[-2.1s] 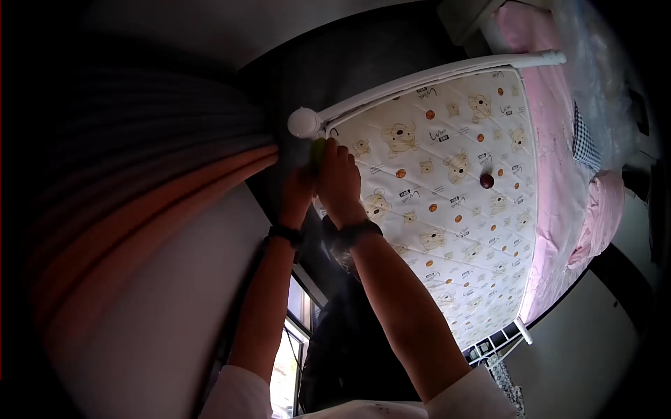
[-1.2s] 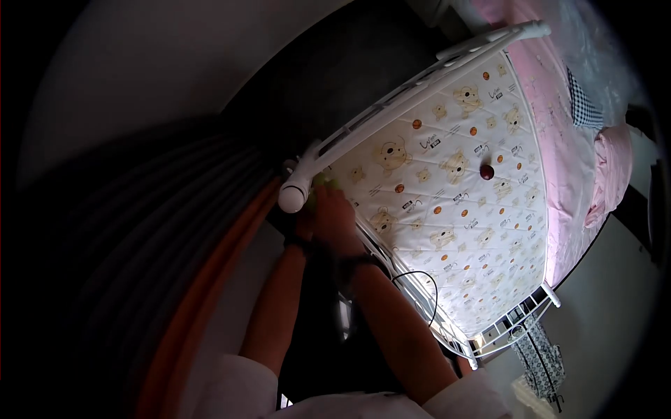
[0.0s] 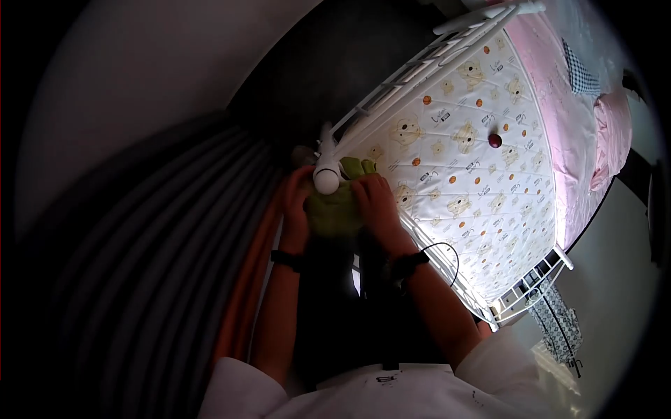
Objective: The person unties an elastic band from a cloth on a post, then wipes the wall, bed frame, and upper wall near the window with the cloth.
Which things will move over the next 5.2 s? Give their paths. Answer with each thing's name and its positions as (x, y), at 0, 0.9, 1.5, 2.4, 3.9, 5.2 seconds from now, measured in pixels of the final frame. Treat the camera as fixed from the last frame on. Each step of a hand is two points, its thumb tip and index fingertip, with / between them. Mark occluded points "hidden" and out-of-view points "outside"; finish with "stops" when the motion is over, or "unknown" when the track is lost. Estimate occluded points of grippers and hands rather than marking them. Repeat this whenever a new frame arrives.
green cloth: (335, 205) (340, 217) (335, 218) (340, 212) (351, 233) (355, 220)
left hand: (309, 186)/(310, 171) (322, 173)/(313, 170) (318, 171)/(314, 170) (322, 172)/(320, 167) (332, 208)/(338, 191) (340, 213)/(328, 196)
right hand: (356, 194)/(358, 188) (337, 170)/(338, 176) (341, 175)/(339, 178) (345, 167)/(344, 172) (348, 206)/(342, 196) (346, 184)/(336, 173)

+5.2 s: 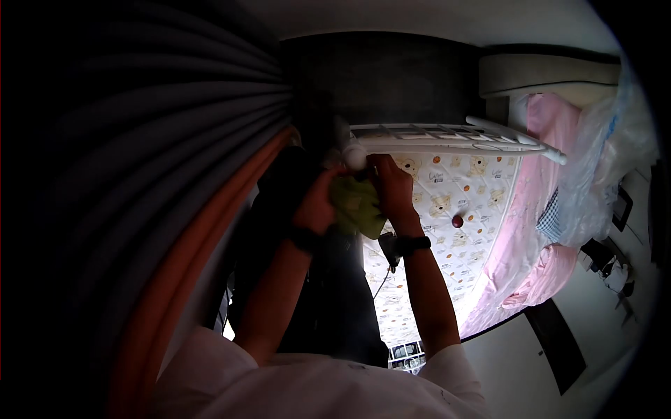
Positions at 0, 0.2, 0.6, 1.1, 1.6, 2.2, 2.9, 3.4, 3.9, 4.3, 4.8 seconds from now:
green cloth: (356, 204) (361, 203) (374, 201) (367, 196) (363, 195) (363, 194) (363, 184) (352, 197) (346, 195) (347, 194) (341, 196)
black elastic band: hidden hidden (366, 165) (360, 164) (357, 161) (355, 158) (360, 148) stops
left hand: (348, 191)/(347, 171) (357, 205)/(349, 173) (368, 201)/(367, 185) (361, 194)/(359, 175) (357, 202)/(349, 168) (356, 190)/(356, 174) (358, 158)/(359, 143) (353, 164)/(352, 152) (349, 154)/(352, 143) (348, 150)/(348, 146) (344, 159)/(343, 154)
right hand: (371, 172)/(372, 158) (373, 172)/(373, 160) (376, 167)/(374, 160) (371, 163)/(366, 153) (374, 157)/(365, 146) (369, 150)/(362, 143) (374, 157)/(372, 152) (369, 170)/(370, 157) (370, 167)/(368, 159) (368, 169)/(363, 164) (369, 170)/(363, 167)

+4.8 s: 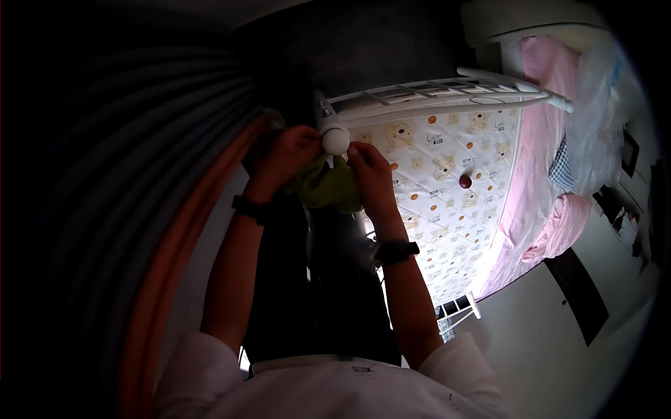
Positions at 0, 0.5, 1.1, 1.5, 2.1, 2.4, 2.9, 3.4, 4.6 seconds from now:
green cloth: (327, 185) (310, 190) (313, 201) (313, 199) (316, 203) (314, 202) (319, 203) (309, 216) (327, 209)
black elastic band: (335, 128) (322, 138) (319, 147) (315, 150) (318, 149) (324, 161) (320, 161) (330, 162) (330, 157)
left hand: (322, 143)/(320, 137) (306, 159)/(307, 153) (304, 178)/(306, 170) (299, 172)/(306, 171) (303, 191)/(304, 179) (302, 174)/(309, 178) (320, 171)/(317, 167) (331, 171)/(330, 161) (283, 169)/(308, 154)
right hand: (352, 150)/(347, 147) (319, 155)/(314, 155) (320, 152)/(314, 156) (329, 163)/(317, 150) (324, 163)/(309, 151) (326, 156)/(313, 151) (322, 159)/(316, 155) (319, 172)/(311, 170) (331, 182)/(332, 165)

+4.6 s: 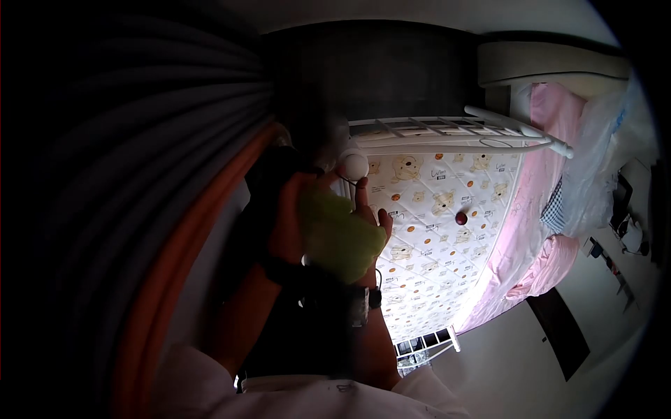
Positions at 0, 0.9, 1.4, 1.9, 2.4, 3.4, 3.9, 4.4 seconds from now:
green cloth: (339, 233) (337, 217) (346, 205) (349, 205) (349, 204) (353, 212) (347, 215) (341, 220)
left hand: (306, 186)/(331, 175) (333, 190)/(338, 176) (347, 181)/(350, 174) (350, 195)/(356, 164) (342, 188)/(342, 159) (348, 169)/(345, 174) (351, 176)/(347, 175) (350, 174)/(351, 185)
right hand: (343, 206)/(346, 190) (348, 204)/(352, 180) (361, 191)/(365, 178) (359, 193)/(361, 177) (363, 190)/(364, 179) (371, 173)/(364, 183) (362, 176)/(362, 183) (364, 178)/(363, 181)

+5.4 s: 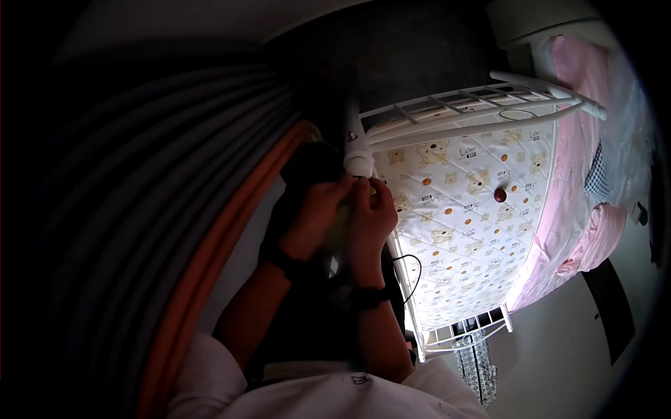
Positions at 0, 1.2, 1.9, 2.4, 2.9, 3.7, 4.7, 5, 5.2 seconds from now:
green cloth: (338, 225) (347, 216) (355, 208) (360, 212) (356, 209) (340, 217) (338, 211) stops
left hand: (349, 177)/(359, 183) (347, 177)/(349, 180) stops
right hand: (363, 183)/(366, 183) (371, 170)/(371, 175) (368, 168)/(371, 175) (369, 169)/(370, 179) (367, 169)/(370, 178) (351, 177)/(371, 169) (359, 188)/(374, 148) (352, 177)/(374, 145) (351, 175)/(378, 143)

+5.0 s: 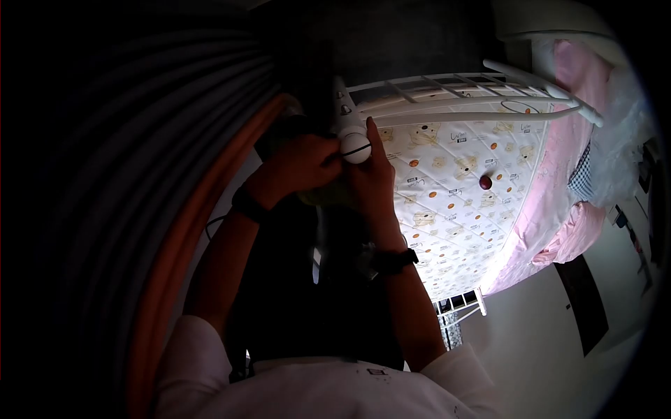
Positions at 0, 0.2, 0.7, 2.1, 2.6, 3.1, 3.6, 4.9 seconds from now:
green cloth: (326, 194) (326, 194) (338, 189) (342, 186) (342, 184) (340, 178) (341, 183) (344, 194)
black elastic band: (356, 150) (356, 148) (356, 149) (357, 150) (357, 150) (358, 149) (355, 133) (347, 155)
left hand: (339, 162)/(336, 159) (339, 161)/(336, 156) (334, 156)/(341, 134) (337, 161)/(343, 139) (336, 158)/(344, 140) (333, 154)/(340, 140) (335, 153)/(339, 141) (331, 148)/(331, 141)
right hand: (345, 155)/(372, 121) (344, 153)/(377, 120) (356, 162)/(377, 115) (351, 153)/(371, 112) (353, 153)/(368, 115) (357, 153)/(364, 115) (354, 151)/(372, 114) (364, 167)/(359, 168)

